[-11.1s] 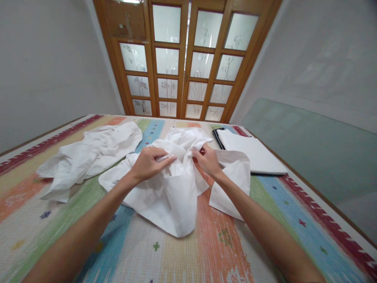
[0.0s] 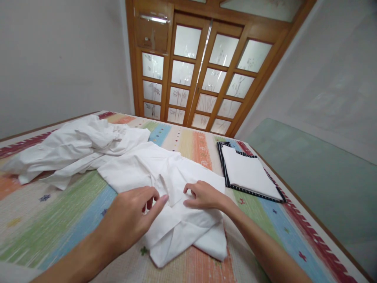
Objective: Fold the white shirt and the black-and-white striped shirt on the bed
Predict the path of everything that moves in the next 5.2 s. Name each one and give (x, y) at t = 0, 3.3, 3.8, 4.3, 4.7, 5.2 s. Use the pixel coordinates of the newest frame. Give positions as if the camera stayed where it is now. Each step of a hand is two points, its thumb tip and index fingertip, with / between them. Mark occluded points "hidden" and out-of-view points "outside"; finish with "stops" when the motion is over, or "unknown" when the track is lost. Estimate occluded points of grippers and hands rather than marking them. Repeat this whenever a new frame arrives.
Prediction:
white shirt: (174, 200) (181, 183) (177, 187) stops
left hand: (167, 207)/(158, 208) (159, 173)/(158, 177) (157, 175)/(154, 176) (164, 177)/(166, 174) (163, 176)/(164, 176) (167, 176)/(169, 176)

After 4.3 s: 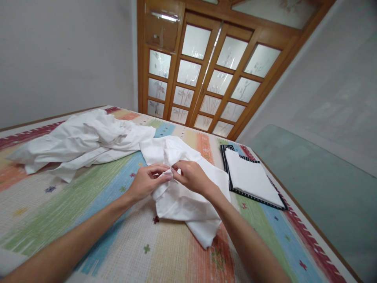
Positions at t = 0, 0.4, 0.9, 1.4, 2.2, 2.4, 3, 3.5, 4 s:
white shirt: (184, 189) (184, 188) (184, 188) (184, 189) (191, 180) (192, 163) (183, 190) (180, 189) (178, 190)
left hand: (171, 177)/(172, 174) (170, 175)/(170, 175) (174, 175)/(174, 175) (171, 175)/(176, 176) (155, 165)/(164, 163) (156, 130)/(152, 135) (166, 170)/(168, 163) (164, 169)/(159, 168) (161, 173)/(158, 174)
right hand: (172, 172)/(172, 174) (173, 174)/(177, 179) (174, 173)/(177, 179) (176, 172)/(177, 174) (220, 140)/(222, 143) (231, 139)/(232, 143) (180, 176)/(174, 166) (171, 169)/(173, 173) (171, 163)/(174, 158)

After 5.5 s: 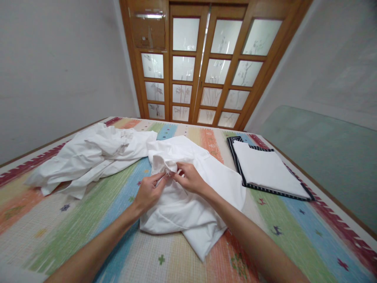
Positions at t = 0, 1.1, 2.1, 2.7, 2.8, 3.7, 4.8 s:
white shirt: (190, 193) (188, 193) (190, 193) (190, 194) (190, 195) (199, 122) (190, 200)
left hand: (169, 177)/(172, 175) (167, 180)/(168, 182) (166, 178)/(171, 180) (166, 178)/(168, 182) (167, 179)/(168, 184) (145, 89)/(139, 96) (182, 160)/(179, 165)
right hand: (168, 173)/(173, 178) (165, 172)/(169, 176) (167, 173)/(170, 178) (168, 174)/(171, 180) (169, 174)/(170, 179) (358, 35)/(306, 59) (184, 154)/(186, 163)

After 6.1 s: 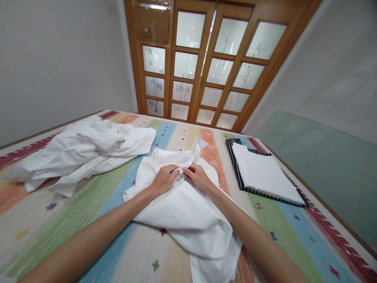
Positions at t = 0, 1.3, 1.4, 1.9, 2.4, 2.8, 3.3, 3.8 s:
white shirt: (183, 204) (186, 204) (186, 203) (185, 202) (197, 178) (199, 182) stops
left hand: (178, 172)/(183, 173) (181, 176)/(180, 179) (181, 176)/(180, 181) (177, 165)/(175, 167) (183, 147)/(179, 149) (175, 180)/(173, 179) (198, 177)/(189, 170) (197, 171)/(194, 178)
right hand: (182, 168)/(186, 177) (183, 172)/(185, 177) (183, 172)/(184, 178) (200, 157)/(201, 162) (199, 147)/(202, 157) (195, 163)/(197, 167) (198, 166)/(199, 176) (203, 169)/(206, 179)

